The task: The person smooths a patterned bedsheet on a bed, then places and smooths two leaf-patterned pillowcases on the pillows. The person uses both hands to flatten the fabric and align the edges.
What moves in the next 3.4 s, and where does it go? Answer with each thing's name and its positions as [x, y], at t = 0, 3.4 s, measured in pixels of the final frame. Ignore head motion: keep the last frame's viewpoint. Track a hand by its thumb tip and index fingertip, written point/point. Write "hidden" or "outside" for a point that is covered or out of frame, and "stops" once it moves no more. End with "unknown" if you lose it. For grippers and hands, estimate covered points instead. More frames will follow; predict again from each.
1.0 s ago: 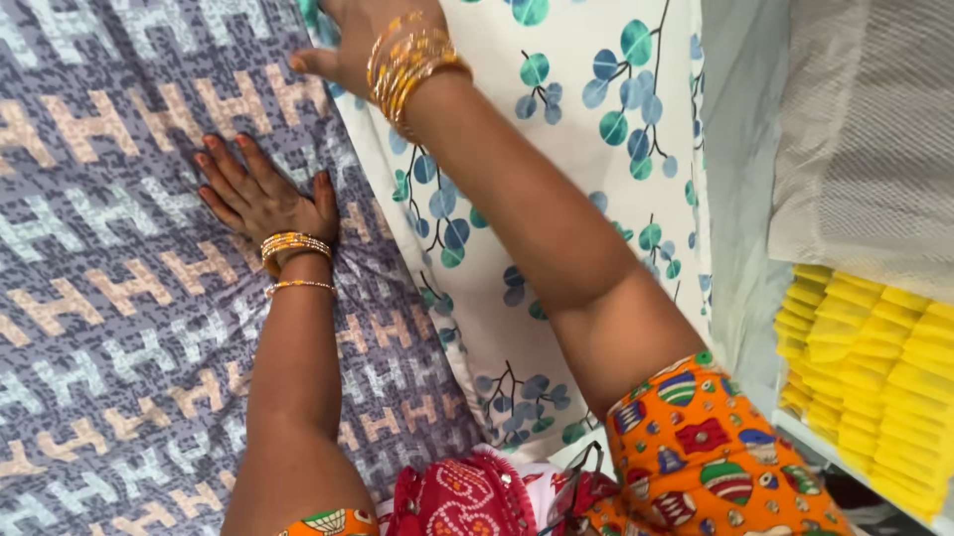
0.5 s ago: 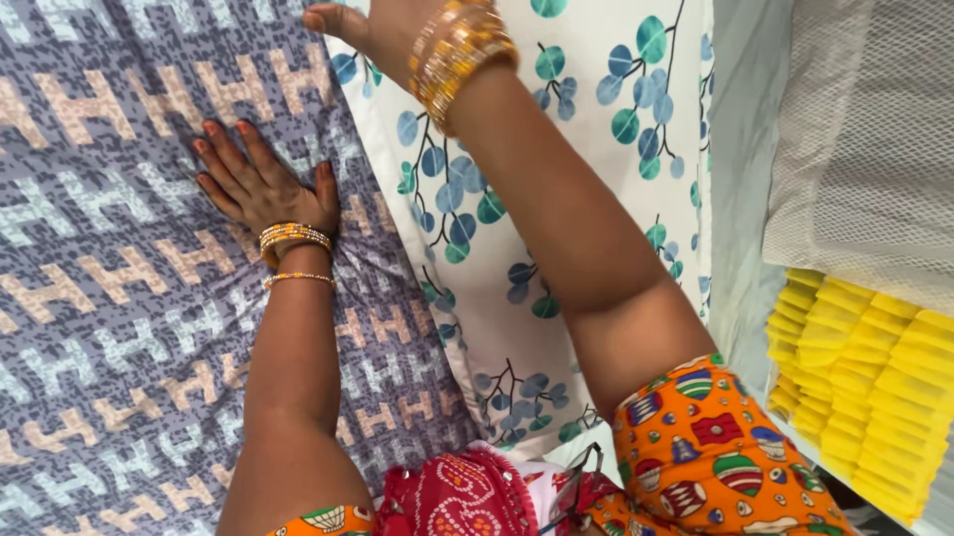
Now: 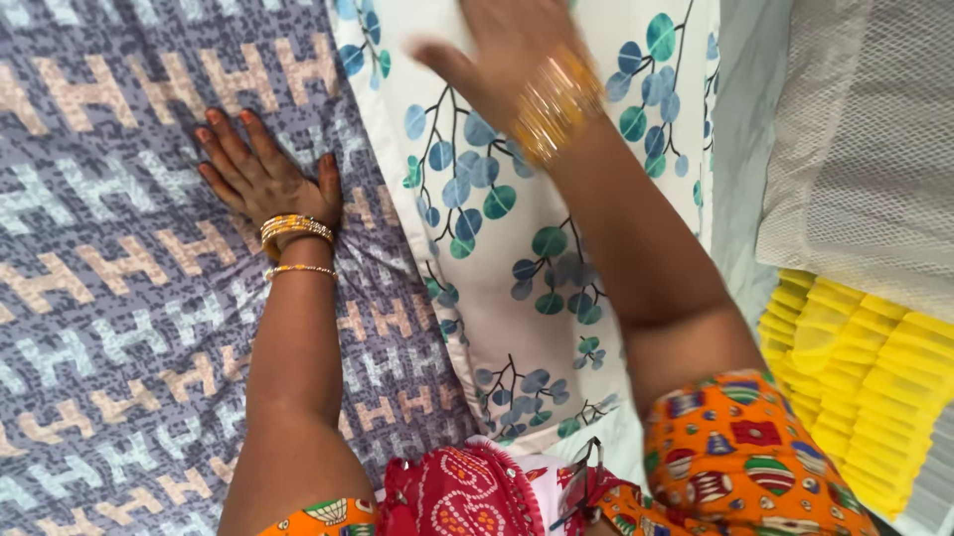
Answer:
white pillow with blue-green leaf pattern: [544, 164] [594, 189]
left hand: [322, 158]/[243, 112] [540, 55]/outside
right hand: [459, 104]/[490, 12] [489, 189]/[522, 129]

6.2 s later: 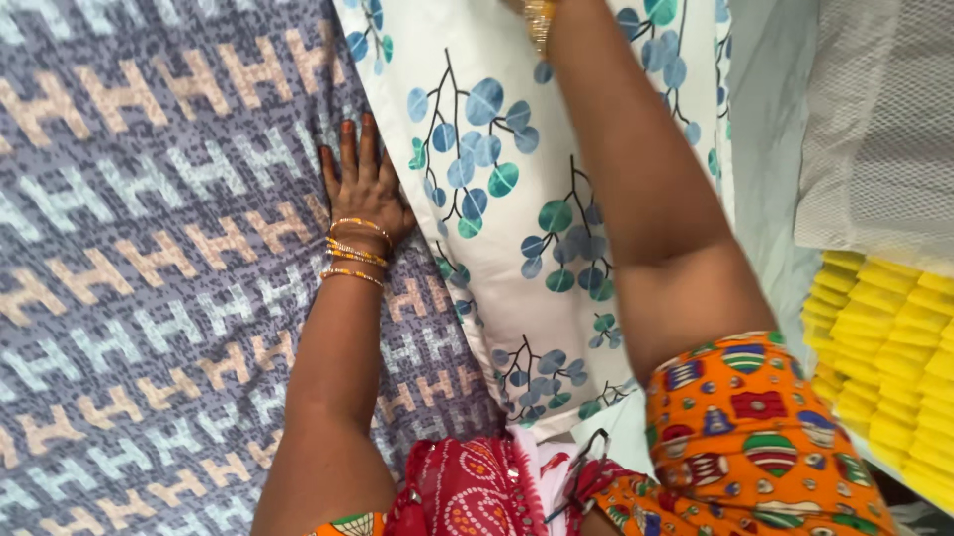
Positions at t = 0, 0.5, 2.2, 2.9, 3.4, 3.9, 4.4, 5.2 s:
white pillow with blue-green leaf pattern: [559, 141] [559, 141] [556, 145] [554, 164] [556, 222] [579, 246] [584, 225] [624, 193]
left hand: [417, 185]/[389, 132] [408, 185]/[384, 133] outside [563, 231]/[504, 152] [510, 288]/[488, 225] [554, 310]/[538, 248] [599, 370]/[589, 293] [630, 318]/[654, 261]

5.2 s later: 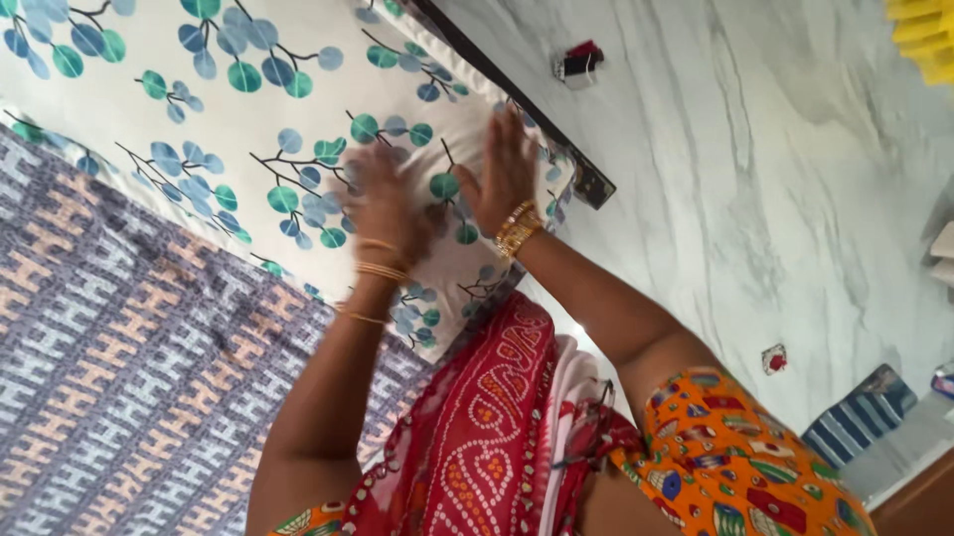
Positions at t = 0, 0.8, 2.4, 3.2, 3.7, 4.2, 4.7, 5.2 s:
white pillow with blue-green leaf pattern: [276, 134] [246, 111] [257, 117] [312, 154] [314, 174] [310, 172] [315, 176] [320, 162]
left hand: [438, 214]/[417, 153] [313, 157]/[231, 143] [312, 154]/[233, 142] [459, 231]/[396, 193] [478, 285]/[433, 244] [472, 308]/[434, 267] [492, 263]/[444, 219] [472, 300]/[431, 258]
right hand: [454, 162]/[494, 108] [292, 98]/[297, 10] [281, 112]/[305, 24] [457, 174]/[492, 108] [491, 217]/[526, 152] [509, 192]/[553, 132] [448, 215]/[467, 150] [457, 255]/[446, 201]

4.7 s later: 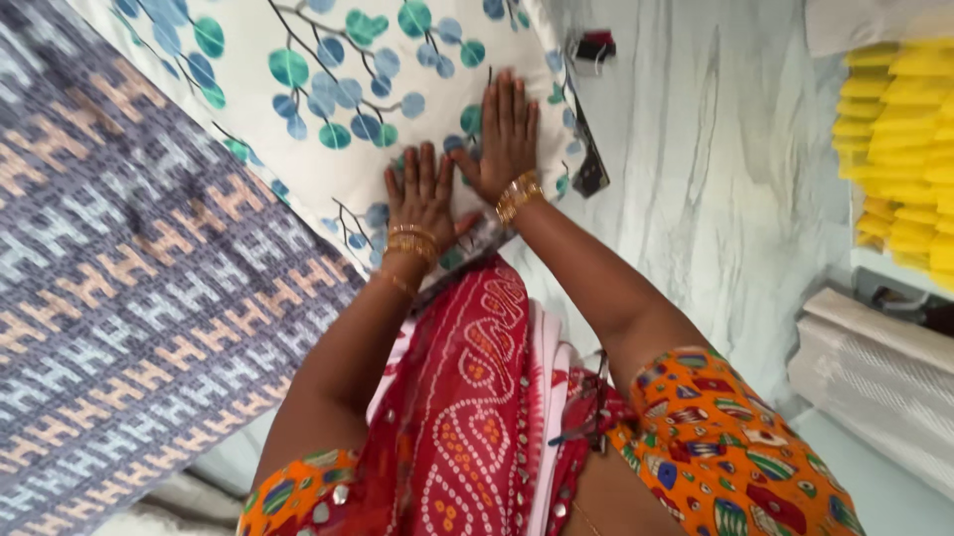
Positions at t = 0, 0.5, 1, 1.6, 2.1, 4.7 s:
white pillow with blue-green leaf pattern: [320, 52] [328, 39] [349, 43] [348, 16] stops
left hand: [480, 219]/[442, 157] [444, 252]/[411, 196] [396, 211]/[339, 143] [138, 279]/[64, 270] [149, 277]/[81, 261] [163, 287]/[105, 262]
right hand: [455, 153]/[498, 88] [445, 200]/[455, 138] [379, 158]/[392, 86] [158, 219]/[121, 157] [313, 370]/[308, 365] unknown

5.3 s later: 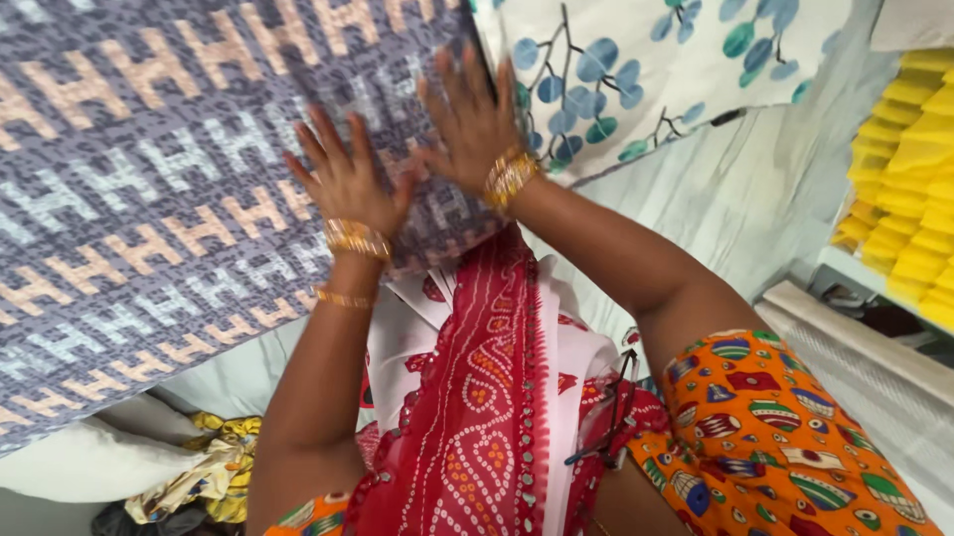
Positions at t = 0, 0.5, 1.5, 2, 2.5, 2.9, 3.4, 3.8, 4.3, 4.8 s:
white pillow with blue-green leaf pattern: [648, 30] [648, 30] [648, 30] [648, 30] [648, 30] [648, 30] outside outside outside outside
left hand: [414, 175]/[355, 127] [453, 233]/[409, 182] [454, 288]/[425, 234] [516, 274]/[510, 250] [465, 278]/[467, 263] [484, 266]/[490, 253] [593, 249]/[600, 226] [620, 160]/[612, 75] [633, 109]/[645, 31] [608, 107]/[640, 3]
right hand: [418, 170]/[423, 96] [468, 247]/[459, 195] [589, 108]/[630, 19] [583, 230]/[596, 171] [568, 260]/[578, 216] [572, 249]/[578, 203] [707, 167]/[726, 105] [753, 26]/outside [775, 12]/outside [758, 22]/[757, 18]

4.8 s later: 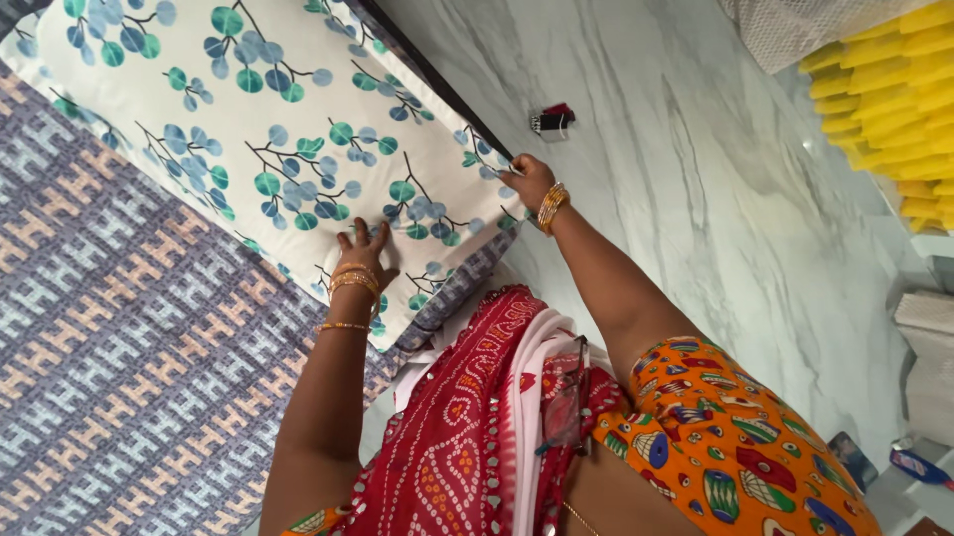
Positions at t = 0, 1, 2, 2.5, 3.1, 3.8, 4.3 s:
left hand: [398, 277]/[387, 220] [420, 332]/[412, 279] [393, 307]/[361, 262] [395, 305]/[363, 271] [411, 338]/[396, 322] [412, 322]/[397, 282] [401, 312]/[379, 274]
right hand: [500, 177]/[508, 172] [394, 199]/[373, 149] [462, 239]/[437, 199] [488, 253]/[472, 205] [483, 260]/[457, 220] [466, 258]/[434, 229] [460, 219]/[451, 164]

